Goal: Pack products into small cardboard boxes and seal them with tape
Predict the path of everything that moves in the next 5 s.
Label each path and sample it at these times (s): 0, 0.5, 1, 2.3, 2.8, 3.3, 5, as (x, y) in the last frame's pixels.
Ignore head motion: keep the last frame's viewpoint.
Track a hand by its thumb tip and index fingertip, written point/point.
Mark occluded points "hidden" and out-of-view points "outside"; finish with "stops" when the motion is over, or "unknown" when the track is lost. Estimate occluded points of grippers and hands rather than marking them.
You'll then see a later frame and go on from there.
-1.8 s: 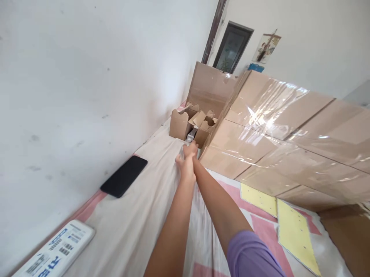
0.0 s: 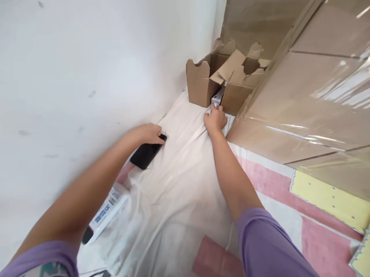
brown cardboard box with old tape: (206, 78) (206, 78) (206, 78) (207, 68) (224, 134) (254, 253) hidden
small drink carton with white cap: (217, 99) (217, 98) (218, 98) (214, 94) (216, 121) hidden hidden
left hand: (165, 142)/(159, 138) (161, 151)/(156, 144) (160, 151)/(156, 145) (205, 94)/(186, 77) unknown
right hand: (209, 114)/(213, 104) (208, 114)/(212, 103) (208, 113)/(212, 104) (214, 103)/(220, 91) (208, 135)/(218, 112) unknown

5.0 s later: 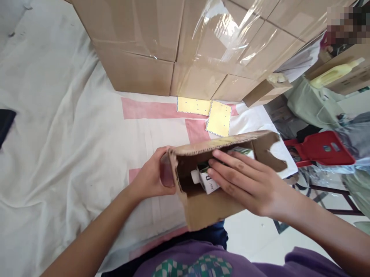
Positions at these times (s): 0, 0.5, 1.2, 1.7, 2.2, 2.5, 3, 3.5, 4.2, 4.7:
brown cardboard box with old tape: hidden (217, 172) (217, 178) (216, 178) (214, 177) (218, 160) (210, 155) (203, 156) stops
small drink carton with white cap: (213, 175) (214, 147) (197, 161) (194, 164) (214, 155) (214, 155) hidden hidden hidden hidden
right hand: (226, 182)/(201, 179) (226, 155)/(209, 145) (207, 165)/(199, 156) (208, 163)/(197, 154) (266, 176)/(245, 150) (265, 169)/(256, 143) (250, 158)/(248, 140) (250, 161)/(246, 162) unknown

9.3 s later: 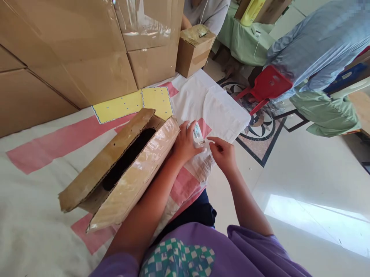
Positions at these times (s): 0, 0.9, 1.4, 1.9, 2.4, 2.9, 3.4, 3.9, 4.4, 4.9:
piece of clear tape: hidden hidden hidden hidden hidden hidden hidden hidden (181, 185) (169, 195)
left hand: (201, 146)/(195, 121) (201, 145)/(196, 121) (202, 148)/(202, 128) (206, 144)/(206, 145) (211, 150)/(208, 146) (204, 151)/(201, 125) (205, 148)/(201, 124) (206, 170)/(205, 142) (185, 189)/(182, 190) (164, 201)/(168, 200)
right hand: (210, 145)/(204, 142) (209, 151)/(203, 144) (226, 67)/(241, 8) (210, 144)/(205, 150) (202, 145)/(209, 153) (201, 145)/(198, 152) (201, 148)/(197, 155) (208, 158)/(200, 166) (182, 189)/(174, 192) (168, 202)/(165, 209)

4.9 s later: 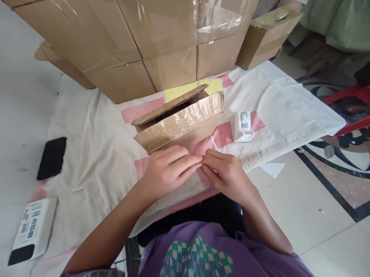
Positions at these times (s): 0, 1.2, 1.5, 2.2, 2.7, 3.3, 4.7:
brown cardboard box with old tape: (179, 122) (179, 129) (177, 129) (176, 131) (175, 131) (172, 132) (280, 63)
piece of clear tape: (202, 159) (196, 102) (198, 101) (201, 103) (198, 102) hidden hidden
left hand: (197, 162)/(201, 161) (198, 104)/(194, 108) (200, 103)/(195, 108) (201, 105)/(198, 108) (198, 106)/(193, 109) (199, 103)/(182, 96) (84, 99)/(61, 100)
right hand: (200, 164)/(195, 171) (218, 85)/(194, 99) (219, 87)/(195, 99) (217, 91)/(198, 97) (217, 91)/(197, 97) (210, 98)/(204, 76) (200, 26)/outside

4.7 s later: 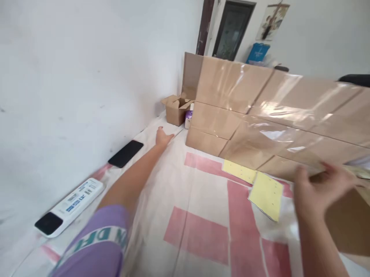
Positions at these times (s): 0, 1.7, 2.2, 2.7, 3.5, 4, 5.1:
brown cardboard box: (177, 110) hidden (206, 219) (218, 234) (217, 244) (210, 226) (200, 219)
purple tissue pack: (189, 117) (189, 196) outside (206, 251) outside hidden hidden
white tape dispenser: (307, 271) (307, 271) (307, 271) (307, 271) (307, 271) (307, 271) outside
right hand: (299, 168)/(323, 158) (198, 209)/(193, 178) outside/(325, 245) (217, 267)/(209, 244) outside/(274, 244) outside/(282, 242) unknown

